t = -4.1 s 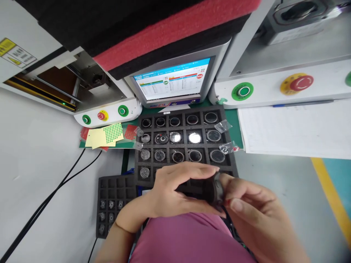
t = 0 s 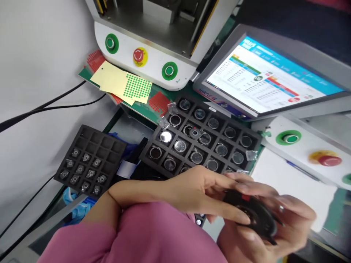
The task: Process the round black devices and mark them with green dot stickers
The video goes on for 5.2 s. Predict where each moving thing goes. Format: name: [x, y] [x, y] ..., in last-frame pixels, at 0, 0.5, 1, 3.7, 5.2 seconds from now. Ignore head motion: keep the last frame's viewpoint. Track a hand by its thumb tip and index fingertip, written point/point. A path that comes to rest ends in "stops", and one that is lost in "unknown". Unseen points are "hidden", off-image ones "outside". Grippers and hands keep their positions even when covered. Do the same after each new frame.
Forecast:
round black watch device: [252, 214] [266, 242] [287, 229] [228, 124] [228, 124]
round black watch device: hidden outside outside [157, 73] hidden
round black watch device: hidden hidden outside hidden [286, 163]
left hand: [265, 237]/[256, 222] [319, 248]/[277, 244] [278, 193]/[255, 179] [160, 70]/[165, 65] [211, 124]/[232, 116]

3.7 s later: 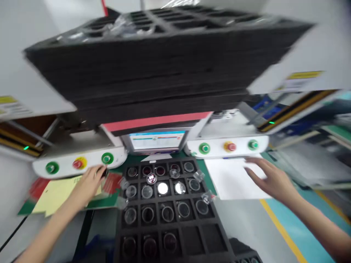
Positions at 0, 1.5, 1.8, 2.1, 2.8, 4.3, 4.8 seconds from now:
round black watch device: [174, 172] [174, 172] [174, 172] [176, 174] [180, 178] hidden hidden
round black watch device: [152, 178] [152, 178] [152, 178] [153, 179] [82, 131] hidden hidden
round black watch device: [103, 172] hidden [113, 182] stops
round black watch device: hidden [234, 169] [229, 178] stops
left hand: [103, 173]/[106, 165] [152, 193]/[158, 181] [149, 192]/[153, 187] [158, 184]/[155, 176] [85, 133]/[83, 128] unknown
right hand: [244, 165]/[243, 163] [235, 174]/[236, 169] [225, 179]/[225, 172] [174, 181]/[174, 172] [173, 181]/[176, 175] unknown

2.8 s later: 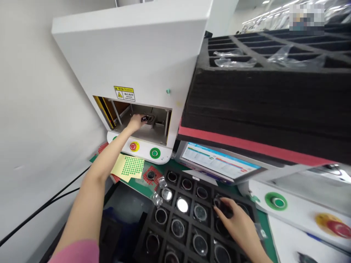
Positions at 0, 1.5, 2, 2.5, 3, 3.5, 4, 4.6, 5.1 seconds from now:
round black watch device: [224, 207] hidden hidden hidden [329, 170] [329, 170] hidden hidden hidden
round black watch device: [151, 175] [151, 175] [151, 175] [151, 175] [151, 175] [162, 200] [185, 253] outside outside

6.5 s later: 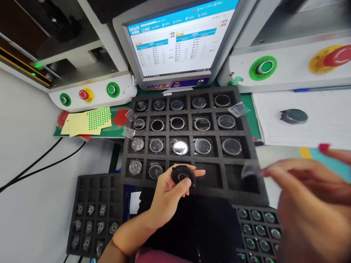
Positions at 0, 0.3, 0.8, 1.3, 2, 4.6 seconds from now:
round black watch device: [183, 176] [193, 187] [194, 185] [206, 169] [205, 172] [205, 172]
round black watch device: [294, 116] [294, 116] [294, 116] [294, 116] [253, 207] [169, 171]
clear plastic film: hidden [199, 197] [201, 188] hidden hidden hidden
clear plastic film: [239, 110] [239, 110] [239, 110] [239, 110] [239, 110] [203, 188]
left hand: [193, 177]/[194, 172] [186, 186]/[205, 177] [198, 192]/[204, 178] [218, 180]/[222, 175] [244, 210]/[267, 212] [167, 170]/[172, 173]

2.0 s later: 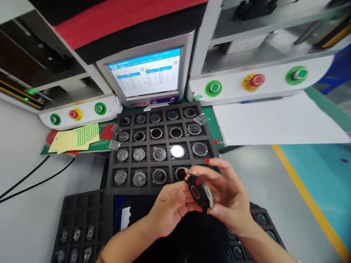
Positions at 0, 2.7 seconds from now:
round black watch device: [200, 193] [155, 176]
clear plastic film: [201, 119] [169, 184]
left hand: [185, 192]/[208, 195] [141, 173]/[148, 176]
right hand: [210, 204]/[209, 164] [171, 180]/[185, 163]

